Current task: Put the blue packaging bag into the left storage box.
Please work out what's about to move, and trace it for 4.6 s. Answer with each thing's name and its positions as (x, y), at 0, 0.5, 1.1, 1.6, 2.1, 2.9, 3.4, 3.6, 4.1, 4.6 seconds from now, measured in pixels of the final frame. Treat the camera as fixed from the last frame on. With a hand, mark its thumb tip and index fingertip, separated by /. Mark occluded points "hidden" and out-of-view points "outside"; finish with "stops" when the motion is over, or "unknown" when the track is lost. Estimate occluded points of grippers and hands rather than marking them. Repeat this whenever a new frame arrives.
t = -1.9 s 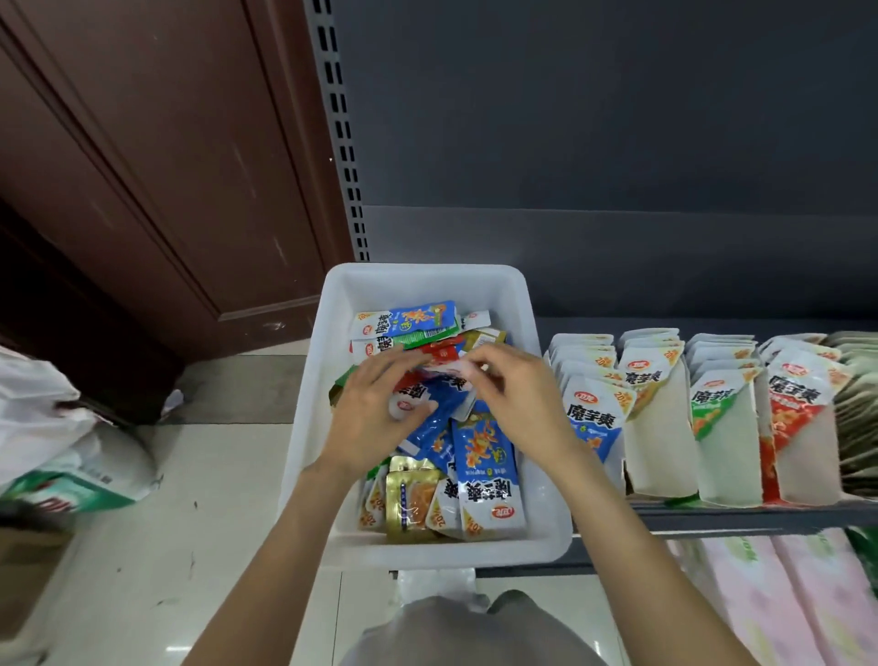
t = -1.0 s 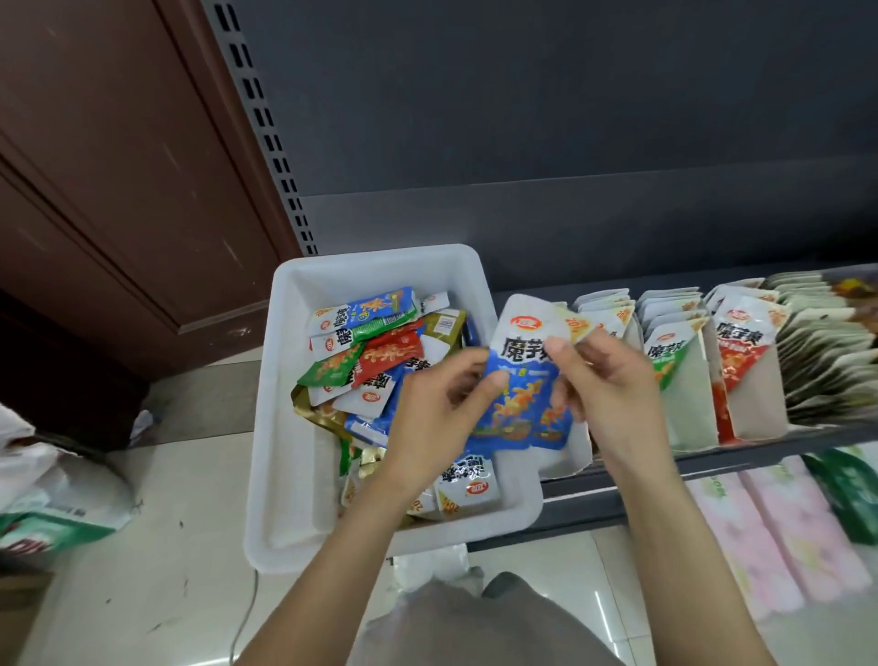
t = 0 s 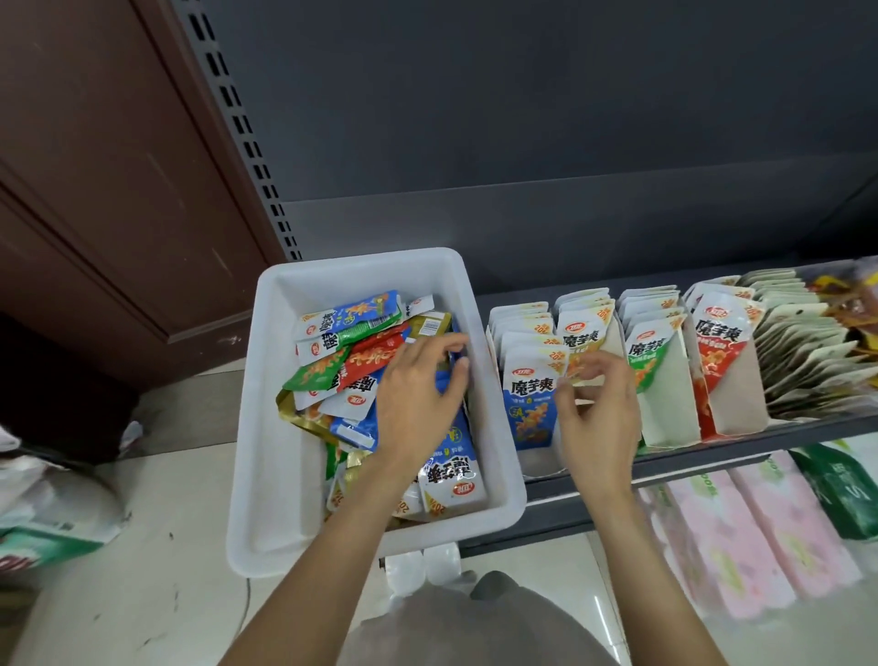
blue snack packet: hidden (387, 411) (429, 358) (614, 385) (540, 412) (531, 428) (531, 428) (531, 428) (531, 428) hidden
blue snack packet: hidden hidden hidden hidden hidden (388, 424) (379, 427) (425, 397) (515, 379) (558, 423)
left hand: (463, 357)/(464, 338) (376, 424)/(360, 375) (405, 381)/(401, 367) (513, 402)/(514, 358) (515, 395)/(515, 369) (365, 422)/(361, 389) (395, 420)/(382, 385) (412, 425)/(376, 365) (477, 355)/(477, 356) (535, 398)/(540, 394)
right hand: (565, 376)/(579, 357) (414, 397)/(373, 368) (465, 329)/(504, 287) (636, 369)/(644, 354) (542, 396)/(549, 366) (409, 415)/(398, 374) (419, 407)/(424, 372) (462, 344)/(468, 349) (538, 407)/(542, 394) (563, 426)/(578, 425)

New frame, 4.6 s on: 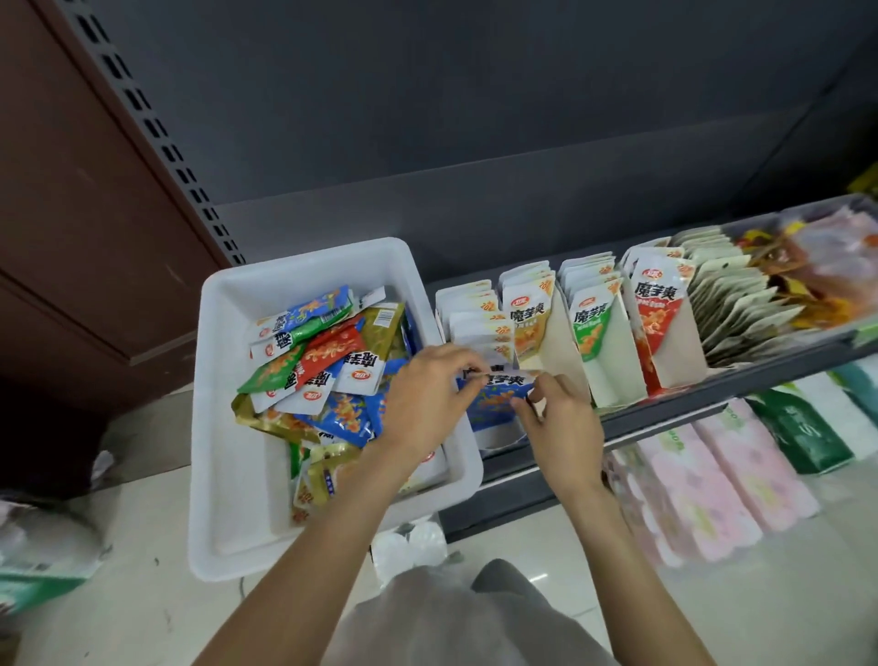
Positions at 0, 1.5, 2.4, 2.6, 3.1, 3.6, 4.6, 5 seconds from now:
blue snack packet: (499, 393) (452, 410) (452, 410) hidden hidden hidden hidden hidden
blue snack packet: hidden (397, 408) (520, 361) (504, 383) (486, 393) stops
blue snack packet: (400, 453) (400, 453) (400, 453) (400, 453) (400, 453) (380, 428) (316, 386) (308, 401)
left hand: (484, 373)/(488, 368) (411, 472)/(392, 391) (495, 358)/(493, 358) (478, 375)/(475, 373) (410, 361)/(411, 347) (356, 426)/(354, 406) (345, 431)/(323, 376) (305, 371)/(309, 379)
right hand: (516, 397)/(530, 395) (409, 377)/(403, 355) (542, 355)/(546, 348) (522, 378)/(524, 372) (528, 375)/(545, 357) (361, 428)/(386, 398) (385, 357)/(372, 350) (367, 372)/(367, 385)

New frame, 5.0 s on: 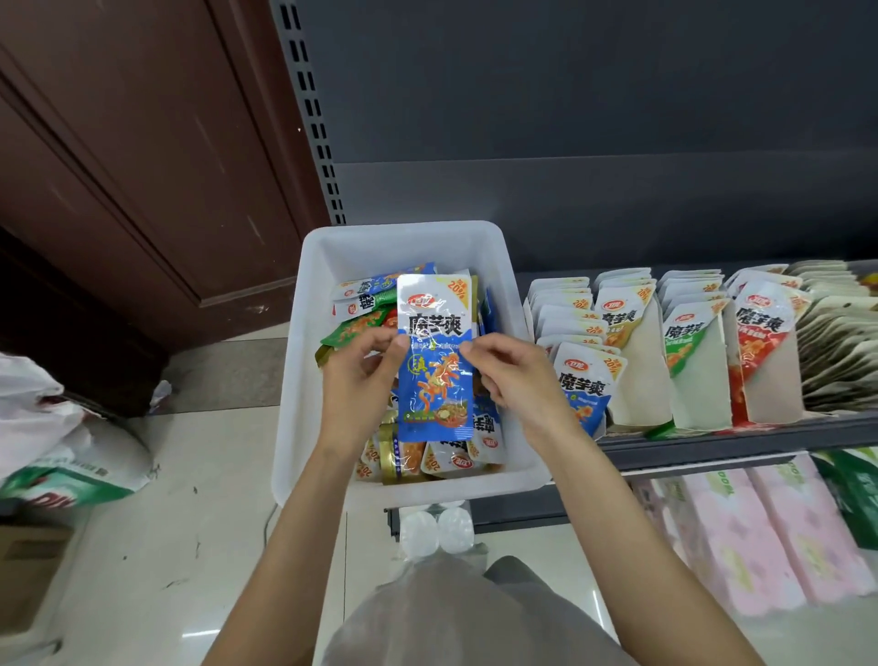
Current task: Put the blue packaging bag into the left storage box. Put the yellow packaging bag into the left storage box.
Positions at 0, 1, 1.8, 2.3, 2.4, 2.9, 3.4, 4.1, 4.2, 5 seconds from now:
blue snack packet: (435, 357) (601, 396) (601, 396) (601, 396) (601, 396) hidden hidden hidden hidden hidden
blue snack packet: (486, 428) (486, 428) (438, 340) (630, 365) (611, 372) (579, 400) stops
yellow snack packet: hidden hidden hidden (463, 320) (463, 320) (463, 320) (458, 313) (463, 323) (479, 299) (666, 301)
left hand: (404, 333)/(408, 341) (502, 361)/(482, 362) (415, 353)/(406, 327) (601, 381)/(592, 368) (590, 378)/(579, 370) (548, 348)/(547, 330) (405, 358)/(392, 325) (438, 298)/(439, 271) (470, 310)/(468, 293) (625, 355)/(611, 304)
right hand: (464, 345)/(461, 357) (621, 359)/(626, 350) (453, 325)/(462, 327) (638, 368)/(648, 340) (621, 374)/(621, 352) (625, 374)/(638, 362) (457, 349)/(445, 315) (522, 261)/(513, 278) (541, 255)/(530, 262) (693, 276)/(695, 258)

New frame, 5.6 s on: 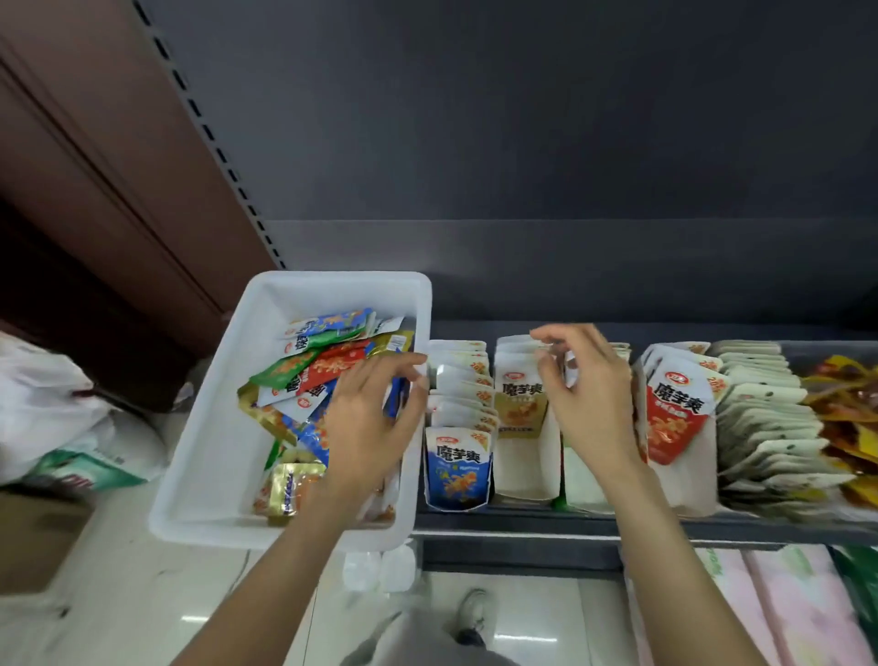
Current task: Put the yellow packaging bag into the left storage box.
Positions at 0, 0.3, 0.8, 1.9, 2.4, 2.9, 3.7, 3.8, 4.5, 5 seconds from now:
yellow snack packet: (352, 371) (352, 371) (311, 371) (530, 406) (515, 418) stops
blue snack packet: (318, 439) (318, 439) (318, 439) (318, 439) (318, 439) (318, 439) (313, 426) (300, 416) (487, 430) (443, 472)
left hand: (418, 373)/(419, 360) (301, 413)/(297, 392) (313, 383)/(309, 337) (519, 369)/(523, 364) (400, 373)/(409, 368) (328, 433)/(322, 391) (327, 433)/(314, 388) (329, 423)/(314, 381) (471, 451)/(470, 437) (436, 447)/(433, 436)
right hand: (541, 350)/(534, 333) (352, 395)/(342, 387) (344, 348)/(342, 345) (548, 386)/(556, 375) (491, 385)/(489, 377) (351, 427)/(362, 393) (339, 403)/(337, 396) (326, 400)/(319, 389) (507, 426)/(505, 406) (470, 446)/(472, 448)

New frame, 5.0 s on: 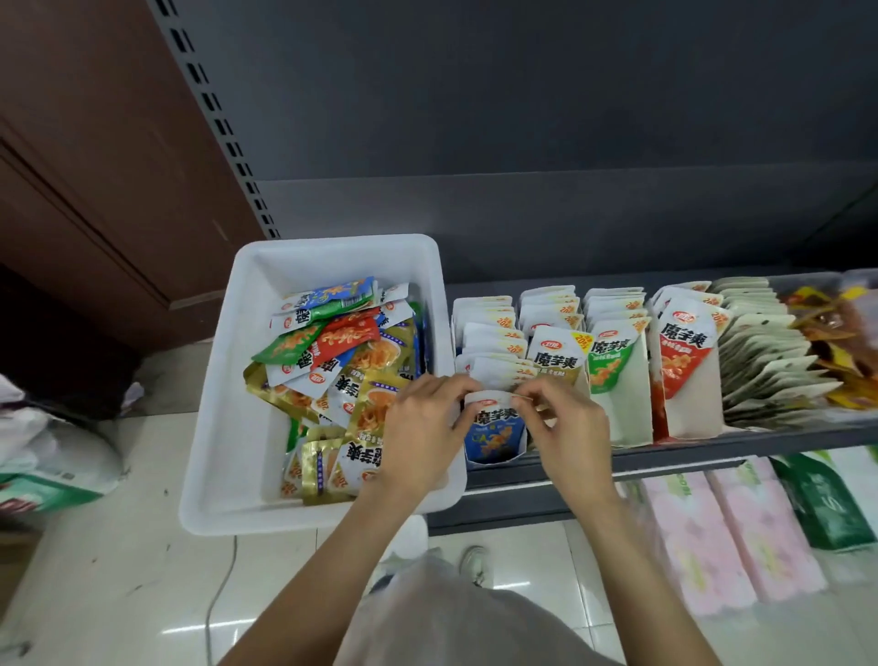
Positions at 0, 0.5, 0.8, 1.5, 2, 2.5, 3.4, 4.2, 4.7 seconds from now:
yellow snack packet: (370, 426) (375, 426) (365, 407) (605, 350) (558, 376) (548, 383) (548, 383) (548, 383) hidden
yellow snack packet: hidden hidden hidden hidden hidden hidden (323, 398) (327, 362) (641, 363)
left hand: (481, 403)/(476, 392) (369, 398)/(354, 373) (347, 365)/(340, 359) (516, 369)/(516, 378) (540, 345)/(546, 324) (457, 320)/(460, 316) (317, 399)/(313, 374) (365, 390)/(322, 327) (588, 389)/(582, 374)
right hand: (514, 398)/(518, 399) (424, 402)/(412, 391) (382, 408)/(378, 362) (674, 336)/(673, 332) (564, 346)/(560, 337) (593, 354)/(582, 341) (351, 386)/(333, 369) (352, 359)/(321, 370) (678, 348)/(698, 333)

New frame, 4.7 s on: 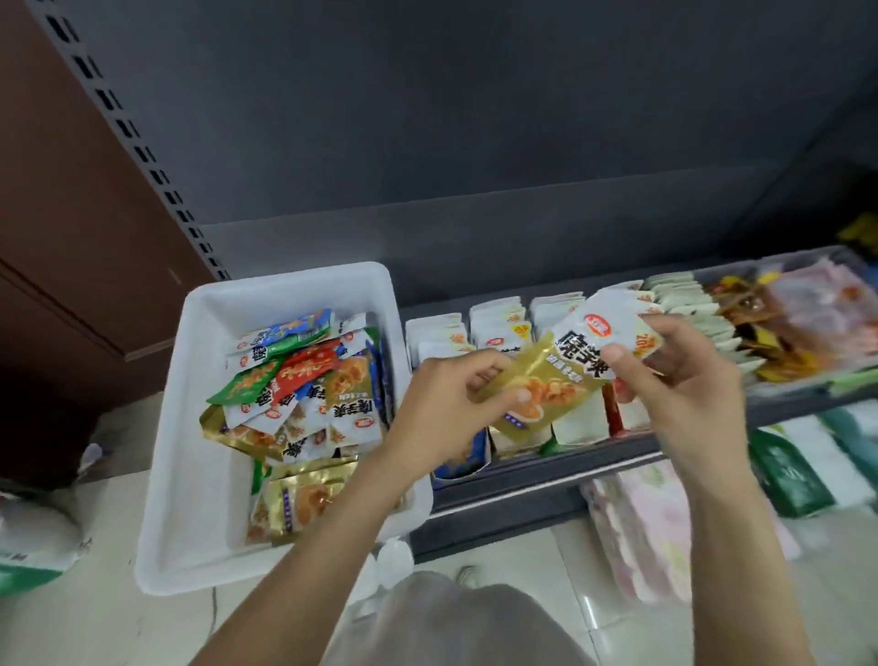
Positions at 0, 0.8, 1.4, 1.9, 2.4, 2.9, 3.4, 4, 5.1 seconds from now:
yellow snack packet: (569, 364) (512, 386) (509, 386) (509, 386) (509, 386) (509, 386) hidden hidden hidden
yellow snack packet: (353, 395) (353, 395) (353, 395) (326, 402) (358, 406) (580, 362) (512, 390) stops
left hand: (532, 393)/(526, 379) (483, 360)/(489, 334) (293, 450)/(285, 424) (313, 434)/(290, 395) (359, 413)/(359, 408) (483, 376)/(490, 363) (482, 376)/(481, 361) (264, 442)/(252, 412) (283, 398)/(282, 385)
right hand: (602, 346)/(614, 330) (521, 371)/(527, 340) (344, 460)/(328, 447) (332, 406)/(341, 414) (408, 368)/(407, 352) (609, 345)/(605, 344) (528, 364)/(538, 341) (329, 451)/(313, 438) (326, 409)/(316, 405)

